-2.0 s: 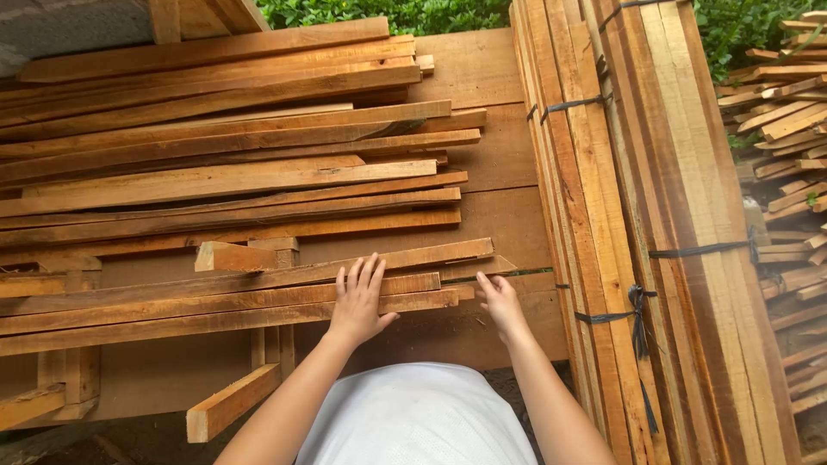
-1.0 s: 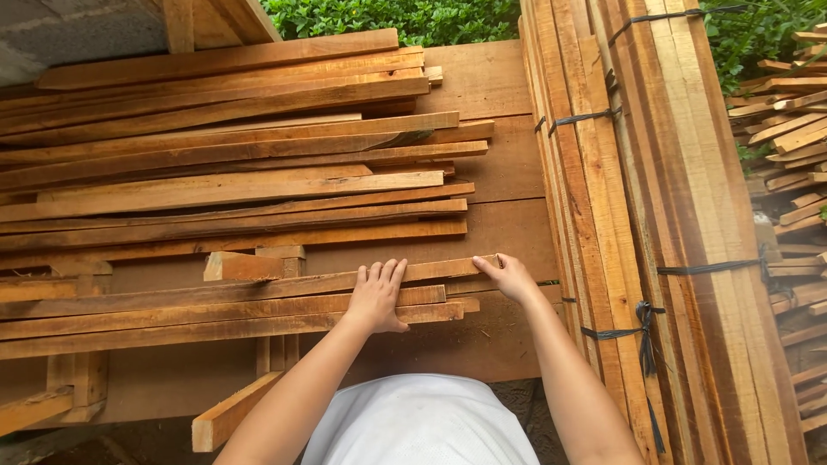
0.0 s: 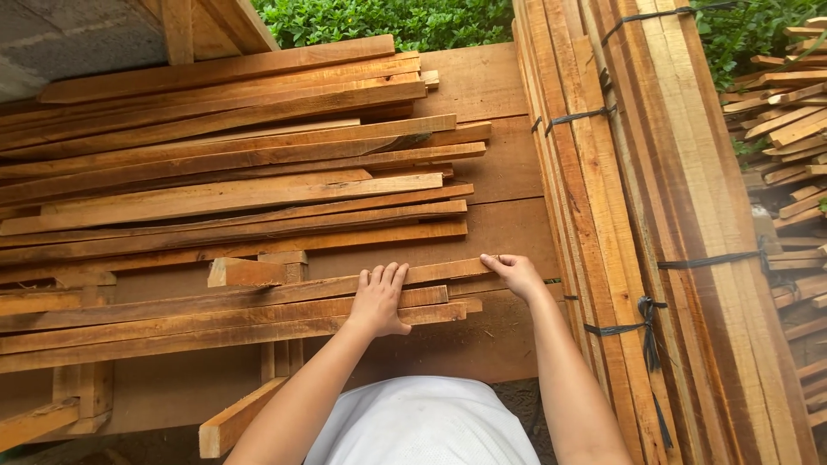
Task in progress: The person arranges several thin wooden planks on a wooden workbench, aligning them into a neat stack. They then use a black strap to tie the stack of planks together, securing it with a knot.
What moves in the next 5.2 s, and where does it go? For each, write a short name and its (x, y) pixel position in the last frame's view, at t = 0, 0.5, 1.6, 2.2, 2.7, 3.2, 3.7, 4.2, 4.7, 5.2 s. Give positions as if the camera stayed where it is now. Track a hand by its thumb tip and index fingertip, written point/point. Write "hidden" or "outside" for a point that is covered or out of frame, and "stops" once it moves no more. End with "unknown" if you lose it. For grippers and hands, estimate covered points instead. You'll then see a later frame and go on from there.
left hand: (406, 331)/(404, 264) (406, 332)/(405, 264) (417, 324)/(417, 261) (435, 319)/(442, 298) (430, 321)/(440, 299) (356, 329)/(361, 308) (359, 330)/(364, 307) (256, 330)/(247, 354) (255, 321)/(241, 340) (272, 309)/(230, 347)
right hand: (482, 262)/(484, 266) (519, 283)/(498, 289) (475, 279)/(467, 275) (534, 259)/(537, 259) (437, 322)/(440, 292) (438, 315)/(442, 292) (438, 314)/(443, 290) (437, 313)/(444, 291) (377, 324)/(376, 265) (382, 331)/(381, 269)

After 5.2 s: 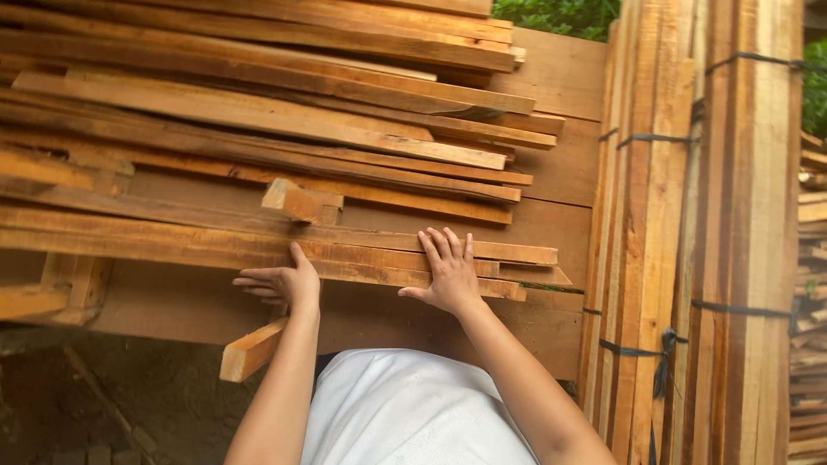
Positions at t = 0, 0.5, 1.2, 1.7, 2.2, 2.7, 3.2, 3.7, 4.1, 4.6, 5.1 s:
stack of thin wooden planks: (265, 248) (269, 252) (271, 248) (266, 246) (249, 240) (248, 238) (232, 238) (241, 237) (251, 238) (253, 235) (257, 242)
left hand: (296, 244)/(244, 272) (450, 303)/(467, 238) (454, 299)/(471, 237) (427, 302)/(448, 241) (396, 288)/(416, 229) (364, 290)/(387, 232) (360, 290)/(384, 230) (377, 290)/(399, 230) (387, 287)/(409, 228) (406, 287)/(429, 230) (408, 293)/(429, 233)
right hand: (405, 295)/(420, 234) (536, 259)/(542, 261) (563, 260)/(541, 277) (539, 272)/(521, 273) (514, 266)/(512, 265) (471, 271)/(470, 270) (477, 247)/(471, 248) (493, 250)/(486, 252) (489, 251)/(477, 258) (494, 263)/(488, 260) (504, 262)/(507, 251)

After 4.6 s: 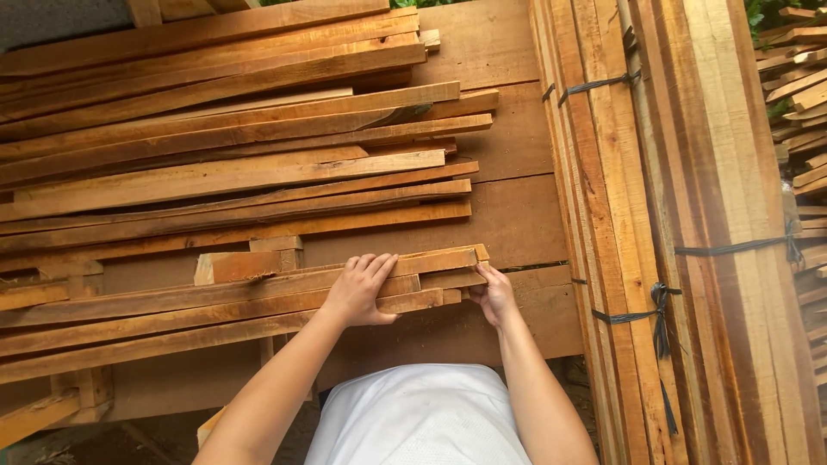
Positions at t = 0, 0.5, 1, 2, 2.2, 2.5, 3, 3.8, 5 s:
stack of thin wooden planks: (226, 311) (230, 318) (227, 314) (232, 315) (239, 314) (236, 315) (241, 313) (241, 319) (244, 308)
left hand: (390, 318)/(396, 255) (394, 322)/(398, 257) (394, 322)/(399, 258) (413, 317)/(415, 256) (417, 318)/(418, 256) (417, 316)/(418, 255) (419, 319)/(421, 258) (417, 320)/(415, 257) (432, 308)/(435, 246)
right hand: (479, 264)/(474, 261) (487, 261)/(489, 248) (490, 256)/(484, 252) (480, 289)/(477, 274) (484, 286)/(480, 273) (485, 285)/(481, 274) (487, 270)/(484, 265) (472, 261)/(477, 247) (469, 252)/(479, 242)

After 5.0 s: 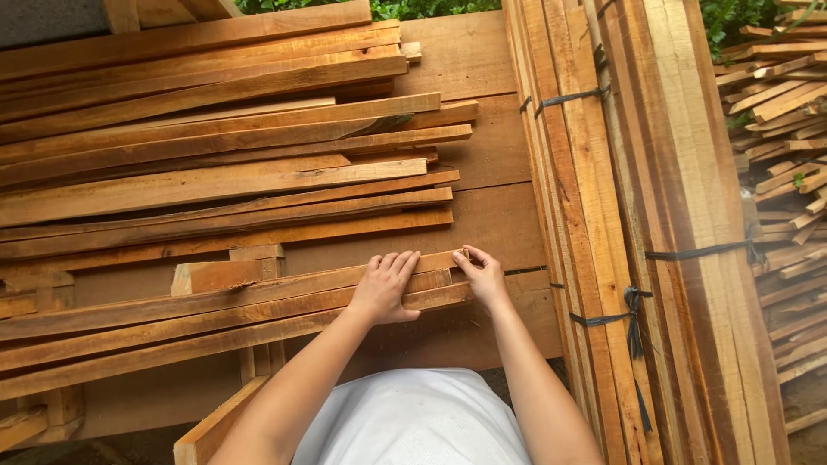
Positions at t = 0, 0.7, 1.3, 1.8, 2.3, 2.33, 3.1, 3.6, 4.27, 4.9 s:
left hand: (414, 314)/(417, 252) (412, 316)/(414, 254) (380, 320)/(382, 296) (382, 320)/(385, 299) (390, 317)/(392, 294) (390, 317)/(391, 294) (403, 313)/(404, 291) stops
right hand: (451, 258)/(461, 248) (457, 287)/(465, 279) (466, 273)/(469, 271) (464, 277)/(471, 273) (487, 293)/(481, 288) (481, 295)/(479, 287) (490, 298)/(496, 277) (478, 279)/(480, 275) (456, 251)/(456, 247) (460, 269)/(468, 263)

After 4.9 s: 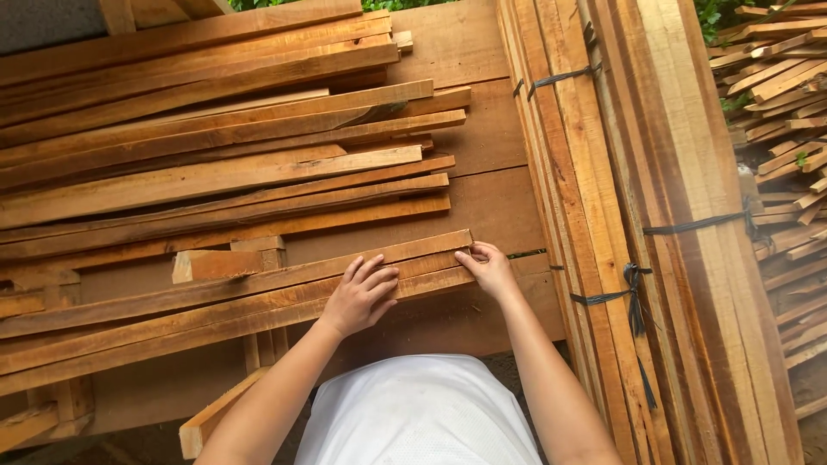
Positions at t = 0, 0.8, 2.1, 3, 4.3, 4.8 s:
stack of thin wooden planks: (226, 310) (226, 311) (229, 299) (230, 308) (181, 318) (155, 323)
left hand: (396, 302)/(398, 281) (391, 303)/(394, 282) (386, 316)/(394, 259) (384, 311)/(393, 259) (370, 311)/(364, 260) (221, 356)/(189, 294)
right hand: (459, 256)/(466, 250) (477, 229)/(459, 226) (474, 225)/(456, 217) (406, 291)/(414, 243) (367, 311)/(357, 250) (367, 319)/(357, 250)

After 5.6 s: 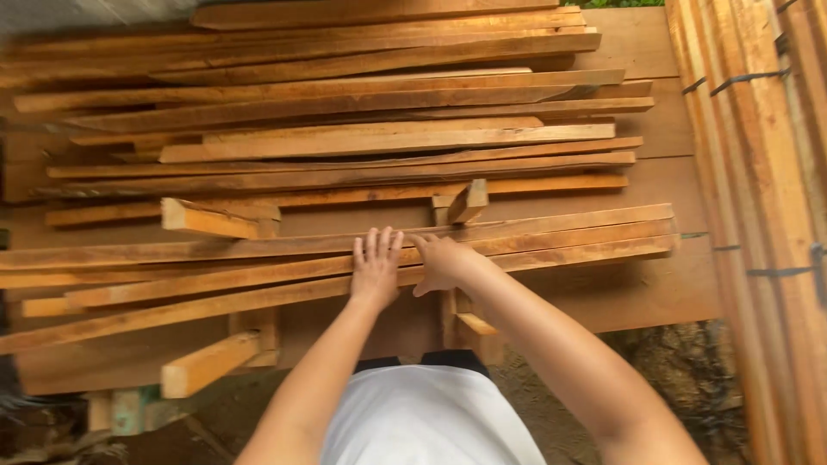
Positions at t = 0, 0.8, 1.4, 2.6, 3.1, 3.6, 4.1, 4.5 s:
stack of thin wooden planks: (349, 265) (311, 271) (312, 265) (311, 263) (318, 264) (318, 263) (320, 262) (310, 259)
left hand: (390, 281)/(398, 234) (334, 301)/(338, 239) (326, 298)/(333, 237) (309, 276)/(296, 256) (306, 272)/(296, 256) (308, 296)/(299, 268) (305, 299)/(300, 260) (307, 286)/(239, 275)
right hand: (418, 296)/(409, 235) (384, 301)/(391, 235) (337, 296)/(338, 234) (332, 275)/(334, 251) (335, 269)/(341, 250) (342, 291)/(348, 257) (352, 290)/(348, 259) (336, 294)/(341, 225)

